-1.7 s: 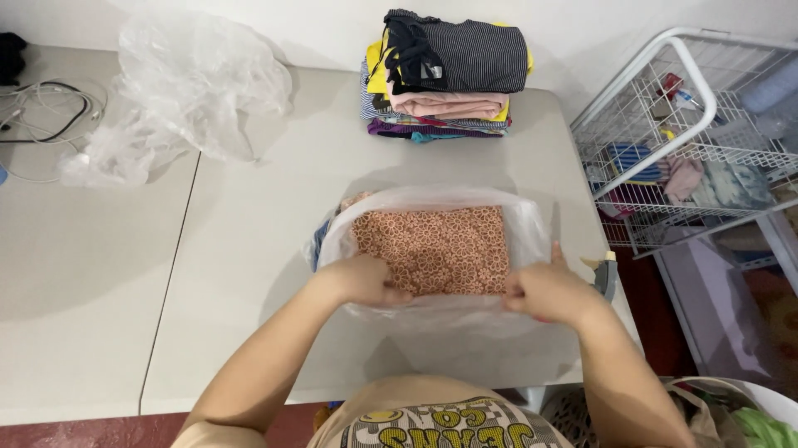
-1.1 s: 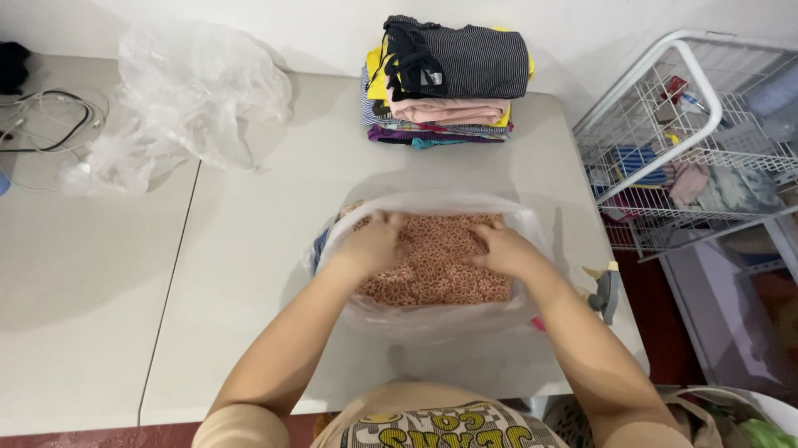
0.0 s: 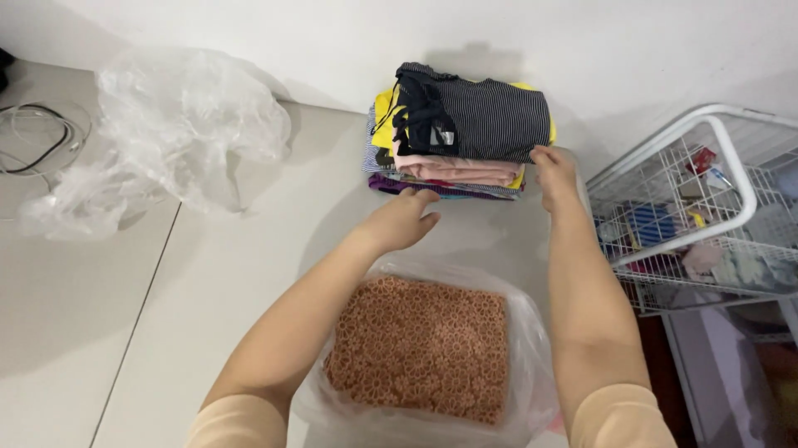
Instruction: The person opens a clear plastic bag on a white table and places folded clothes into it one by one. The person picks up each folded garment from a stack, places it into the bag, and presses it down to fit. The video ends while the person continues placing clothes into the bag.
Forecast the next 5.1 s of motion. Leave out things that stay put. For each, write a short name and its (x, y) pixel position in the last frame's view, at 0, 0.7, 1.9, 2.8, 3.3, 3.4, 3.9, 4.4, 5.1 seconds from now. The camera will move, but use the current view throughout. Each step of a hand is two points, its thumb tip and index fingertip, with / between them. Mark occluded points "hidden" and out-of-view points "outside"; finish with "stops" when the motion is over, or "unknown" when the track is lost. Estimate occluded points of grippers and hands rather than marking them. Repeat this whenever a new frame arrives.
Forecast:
clear plastic bag: (426, 361) (426, 361) (426, 361) (426, 361) (421, 331) (423, 329) (426, 324) (420, 312) (424, 305)
dark striped garment: (473, 117) (469, 112) (426, 321) (414, 332) (418, 343) (425, 340) (421, 342) (416, 342) (425, 329)
left hand: (435, 216)/(435, 199) (465, 177)/(472, 157) (397, 352)/(370, 330) (358, 339)/(360, 309) (327, 281)/(320, 254) (333, 273)/(328, 254) (341, 263)/(334, 239) (391, 345)/(386, 288) (366, 344)/(369, 284)
right hand: (533, 152)/(537, 148) (556, 86)/(553, 84) (504, 334)/(506, 333) (509, 316)/(510, 303) (398, 310)/(384, 289) (369, 312)/(356, 286) (346, 298)/(354, 267) (391, 287)/(399, 254) (488, 272)/(488, 263)

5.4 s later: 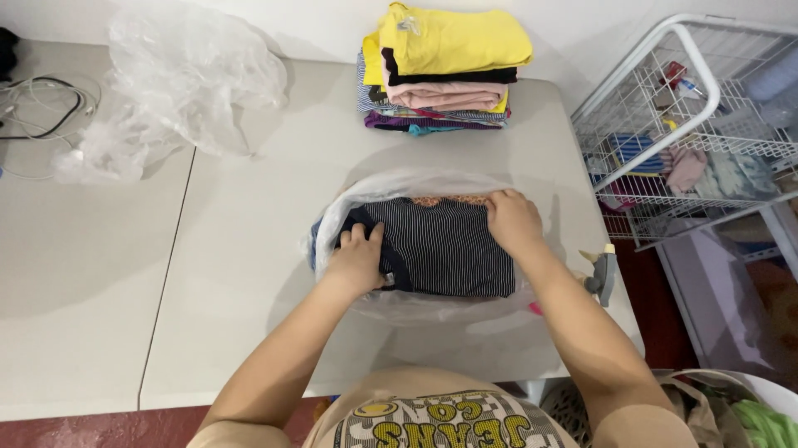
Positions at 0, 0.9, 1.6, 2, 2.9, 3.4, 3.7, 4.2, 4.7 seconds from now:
clear plastic bag: (429, 246) (431, 248) (429, 252) (438, 253) (432, 277) stops
yellow shirt: (456, 39) (456, 39) (456, 39) (456, 39) (461, 53) outside outside (428, 203) (422, 241)
left hand: (380, 283)/(376, 226) (373, 281)/(375, 260) (388, 264)/(363, 242) (385, 219)/(362, 204) (409, 143)/(408, 126) (459, 125)/(458, 80) (443, 133)/(431, 105) (401, 263)/(388, 227) (400, 316)/(380, 297)
right hand: (491, 204)/(488, 201) (525, 201)/(532, 190) (501, 220)/(501, 214) (502, 191)/(502, 196) (538, 44)/(545, 55) outside outside (574, 230)/(559, 214) (507, 286)/(512, 302)

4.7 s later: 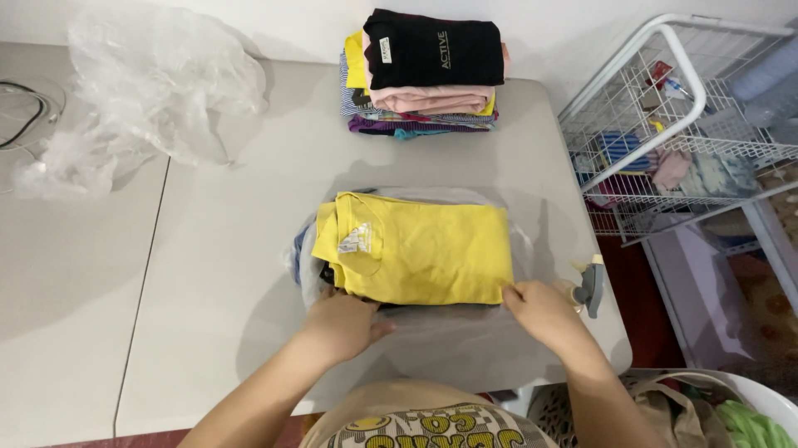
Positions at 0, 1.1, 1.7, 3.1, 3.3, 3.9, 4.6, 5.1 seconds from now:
yellow shirt: (419, 250) (421, 262) (425, 268) (432, 256) (429, 255) (426, 268) stops
left hand: (397, 325)/(376, 304) (311, 211)/(307, 205) (329, 201)/(327, 197) (397, 278)/(379, 210) (386, 273)/(373, 207) (369, 311)/(370, 240) (417, 152)/(415, 114) (456, 123)/(450, 86)
right hand: (502, 293)/(507, 308) (374, 226)/(377, 206) (372, 242)/(370, 225) (466, 227)/(470, 203) (475, 222)/(475, 211) (515, 136)/(511, 132) (493, 80)/(500, 79) (506, 25)/(499, 16)

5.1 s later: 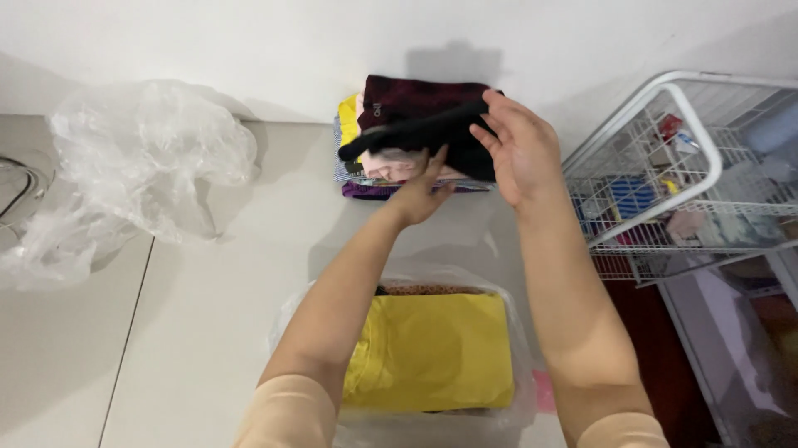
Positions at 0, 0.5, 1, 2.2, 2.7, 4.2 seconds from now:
black ACTIVE shirt: (430, 133) (430, 214) (410, 314) (415, 327) (353, 251) (353, 251)
maroon plaid zippered garment: (424, 96) (424, 96) (424, 96) (424, 96) (424, 96) (439, 142)
left hand: (452, 184)/(445, 146) (412, 238)/(394, 222) (382, 388)/(378, 362) (370, 349)/(351, 332) (385, 231)/(376, 200) (443, 181)/(432, 171)
right hand: (498, 105)/(491, 93) (571, 209)/(546, 191) (528, 343)/(504, 338) (490, 299)/(502, 308) (488, 185)/(493, 175) (467, 138)/(463, 112)

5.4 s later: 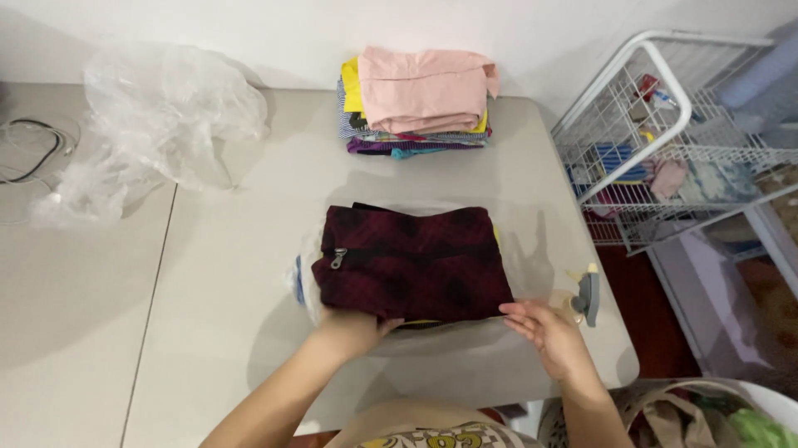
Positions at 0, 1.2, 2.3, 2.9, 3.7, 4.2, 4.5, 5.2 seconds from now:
left hand: (395, 320)/(380, 311) (358, 303)/(329, 300) (320, 232)/(309, 227) (306, 202)/(308, 198) (392, 273)/(386, 237) (386, 257)/(368, 222) (391, 267)/(386, 229) (430, 288)/(433, 241)
right hand: (534, 304)/(517, 304) (488, 266)/(506, 255) (382, 247)/(380, 208) (355, 253)/(356, 226) (385, 233)/(394, 223) (478, 216)/(487, 204) (500, 229)/(530, 223) (521, 206)/(518, 203)

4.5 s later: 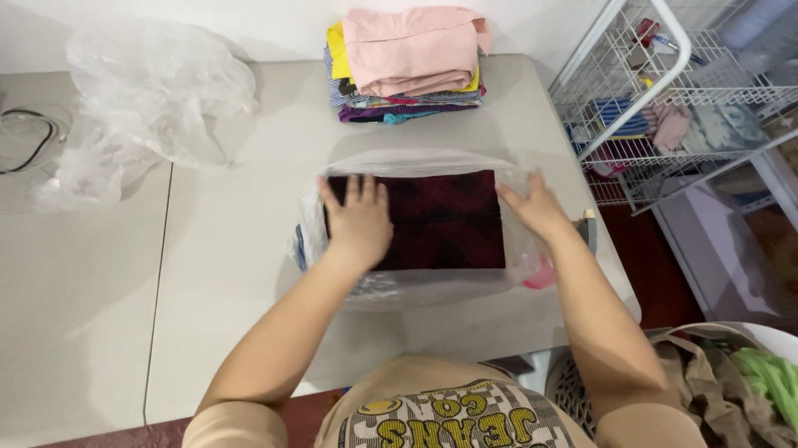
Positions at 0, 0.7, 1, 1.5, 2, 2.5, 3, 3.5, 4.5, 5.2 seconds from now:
clear plastic bag: (421, 229) (410, 217) (408, 215) (407, 233) (409, 232) (407, 239) (405, 238) (412, 245) (411, 243) (401, 241)
maroon plaid zippered garment: (418, 221) (402, 210) (403, 211) (404, 223) (406, 220) (405, 235) (403, 233) (408, 224) (407, 231) (406, 233)
left hand: (391, 224)/(384, 188) (431, 242)/(432, 196) (434, 240)/(432, 196) (420, 276)/(452, 209) (415, 227)/(405, 185) (344, 288)/(338, 200) (347, 215)/(334, 191) (352, 210)/(320, 176) (354, 289)/(324, 207) (392, 223)/(376, 186)
right hand: (499, 182)/(530, 177) (519, 157)/(517, 156) (507, 156)/(515, 155) (475, 201)/(510, 191) (485, 208)/(515, 173) (471, 275)/(469, 191) (460, 214)/(465, 181) (491, 170)/(487, 173) (495, 280)/(502, 267) (429, 214)/(448, 184)

